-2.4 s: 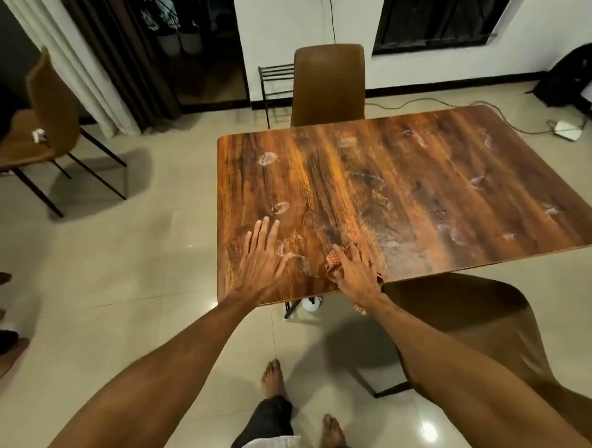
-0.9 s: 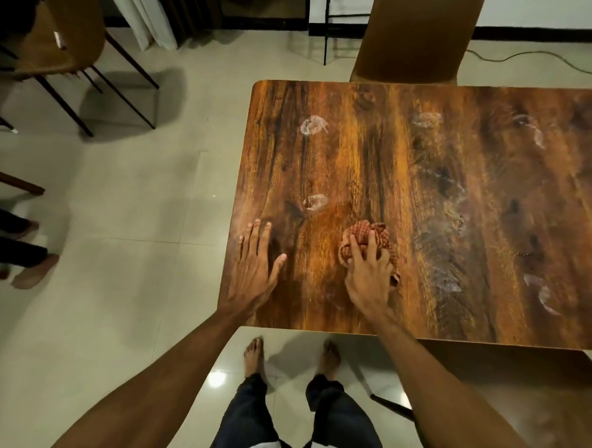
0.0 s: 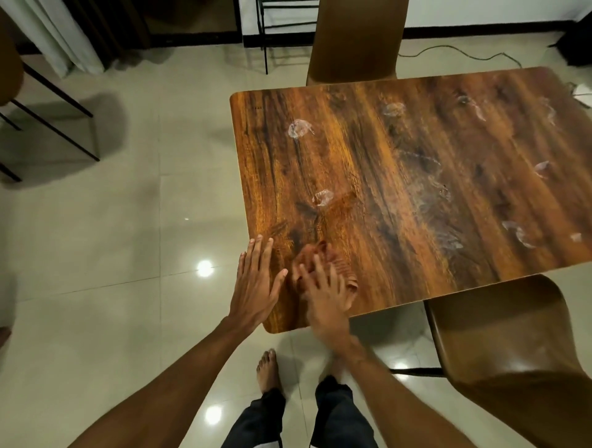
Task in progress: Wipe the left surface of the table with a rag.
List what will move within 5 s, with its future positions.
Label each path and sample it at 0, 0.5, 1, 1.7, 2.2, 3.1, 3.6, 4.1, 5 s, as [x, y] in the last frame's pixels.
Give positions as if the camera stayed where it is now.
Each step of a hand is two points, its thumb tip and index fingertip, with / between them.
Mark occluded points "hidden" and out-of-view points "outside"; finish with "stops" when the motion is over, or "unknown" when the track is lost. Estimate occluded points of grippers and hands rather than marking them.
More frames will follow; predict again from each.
red checkered rag: [325, 272] [309, 236] [345, 200] [306, 190] [328, 139] [262, 120] [295, 105] [326, 137] [393, 250]
left hand: [284, 268]/[269, 240] [287, 236]/[268, 215] [303, 202]/[285, 182] [277, 183]/[261, 166] [260, 150]/[246, 135] [242, 130]/[229, 116] [244, 115]/[232, 101] [290, 129]/[279, 115] [385, 205]/[366, 187]
right hand: [307, 296]/[301, 261] [304, 262]/[291, 230] [335, 220]/[327, 192] [302, 213]/[288, 185] [315, 151]/[316, 129] [250, 136]/[241, 115] [283, 117]/[281, 98] [313, 153]/[309, 129] [381, 283]/[375, 246]

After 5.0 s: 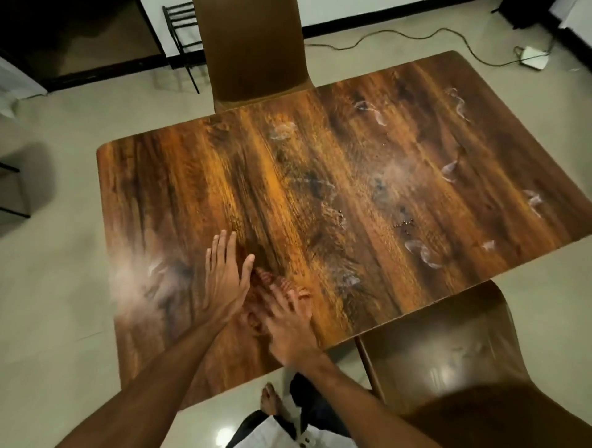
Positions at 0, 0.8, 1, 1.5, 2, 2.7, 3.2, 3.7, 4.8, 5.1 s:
red checkered rag: [278, 299] [174, 373] [183, 306] [173, 262] [181, 203] [160, 141] [237, 159] [314, 130] [284, 158] [310, 191]
left hand: [249, 257]/[233, 236] [112, 395]/[96, 369] [103, 386]/[84, 360] [139, 296]/[121, 279] [125, 233]/[105, 220] [97, 176]/[84, 163] [178, 165]/[168, 153] [248, 147]/[232, 136] [260, 139]/[243, 124] [277, 166]/[261, 151]
right hand: [267, 339]/[251, 300] [174, 407]/[141, 386] [177, 333]/[156, 304] [175, 298]/[143, 270] [177, 229]/[158, 201] [152, 159]/[141, 137] [229, 177]/[221, 156] [303, 148]/[298, 122] [281, 182]/[264, 163] [303, 220]/[288, 191]

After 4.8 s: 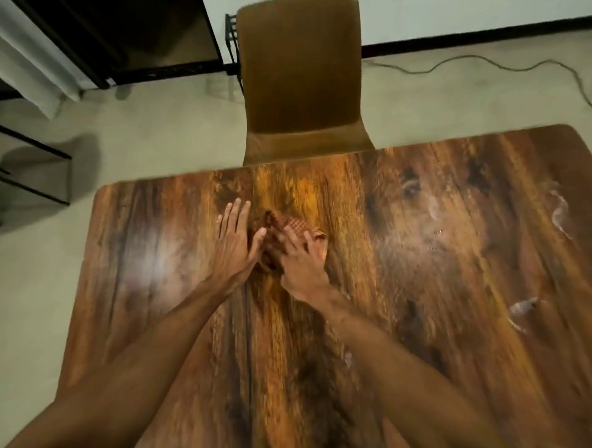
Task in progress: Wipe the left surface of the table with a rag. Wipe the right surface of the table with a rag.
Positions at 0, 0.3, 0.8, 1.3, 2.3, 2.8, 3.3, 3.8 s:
red checkered rag: [293, 241] [313, 301] [283, 395] outside outside outside [529, 445] outside
left hand: [261, 227]/[246, 201] [272, 271]/[258, 243] [256, 350]/[245, 312] outside/[214, 396] outside outside outside outside
right hand: [283, 272]/[268, 244] [295, 337]/[283, 296] [266, 435]/[251, 390] outside/[302, 445] outside/[450, 444] outside outside/[497, 426] outside

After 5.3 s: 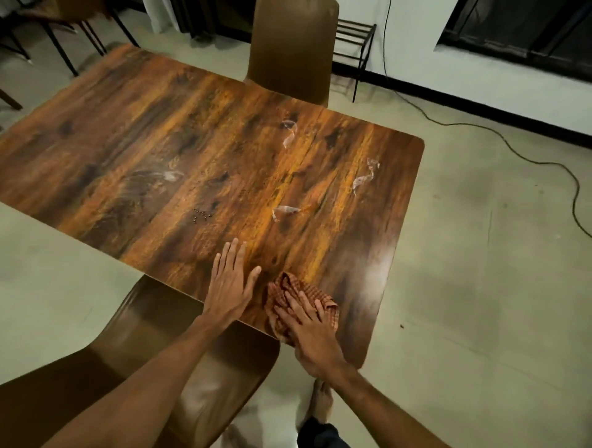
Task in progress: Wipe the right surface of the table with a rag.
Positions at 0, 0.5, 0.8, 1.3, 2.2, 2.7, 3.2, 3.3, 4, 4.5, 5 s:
red checkered rag: [302, 306] [315, 236] [257, 227] [297, 210] [323, 259] [338, 281] [353, 307] [359, 290] [375, 171] [325, 165] [290, 123]
left hand: [257, 268]/[242, 242] [251, 238]/[237, 218] [232, 220]/[217, 203] [248, 214]/[230, 200] [280, 286]/[252, 272] [272, 355]/[243, 338] [304, 325]/[274, 305] [313, 303]/[285, 284] [331, 186]/[306, 178] [294, 163]/[272, 157] [275, 157]/[252, 154]
right hand: [292, 341]/[277, 303] [306, 257]/[296, 228] [256, 252]/[236, 225] [295, 229]/[276, 206] [329, 285]/[302, 263] [334, 306]/[315, 278] [356, 336]/[332, 312] [364, 313]/[341, 292] [372, 196]/[357, 170] [335, 187]/[310, 167] [300, 139]/[276, 128]

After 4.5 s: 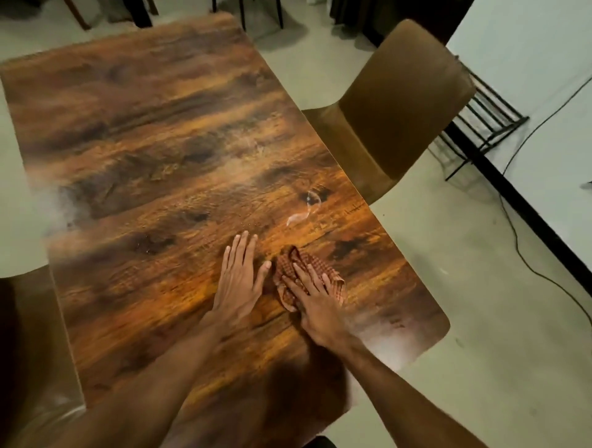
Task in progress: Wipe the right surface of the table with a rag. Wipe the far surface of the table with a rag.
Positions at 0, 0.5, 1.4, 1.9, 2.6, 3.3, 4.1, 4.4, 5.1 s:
red checkered rag: [309, 279] [313, 201] [309, 234] [235, 262] [164, 213] [258, 283] [298, 375] [343, 367] [360, 331]
left hand: [267, 262]/[253, 236] [256, 238]/[237, 217] [276, 326]/[240, 320] [190, 329]/[156, 319] [75, 307]/[44, 294] [209, 304]/[182, 286] [249, 435]/[217, 406] outside/[213, 418] [329, 347]/[300, 320]
right hand: [303, 309]/[288, 272] [312, 224]/[293, 197] [313, 257]/[289, 237] [243, 286]/[211, 266] [161, 235]/[142, 209] [270, 312]/[238, 295] [297, 415]/[270, 380] [342, 389]/[324, 357] [359, 365]/[335, 341]

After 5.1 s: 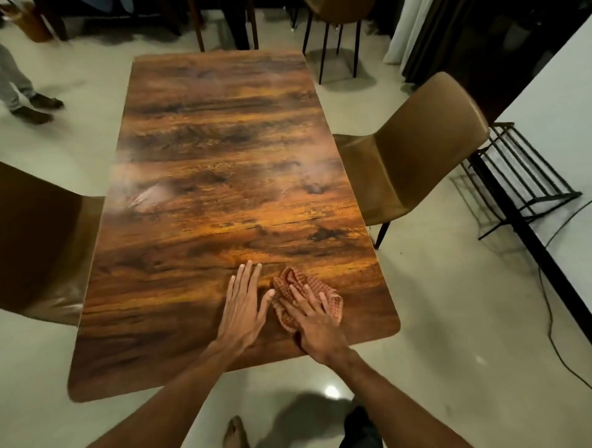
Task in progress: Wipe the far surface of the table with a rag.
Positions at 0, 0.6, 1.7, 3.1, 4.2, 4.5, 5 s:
red checkered rag: [307, 298] [337, 223] [247, 159] [265, 99] [288, 118] [279, 133] [302, 239]
left hand: [270, 289]/[256, 263] [315, 242]/[293, 228] [235, 205]/[208, 208] [244, 98]/[225, 101] [271, 112]/[250, 112] [265, 151]/[242, 151] [288, 255]/[261, 256]
right hand: [298, 329]/[281, 296] [339, 244]/[319, 224] [251, 177]/[232, 166] [271, 111]/[256, 102] [296, 134]/[276, 123] [290, 154]/[266, 139] [320, 251]/[296, 255]

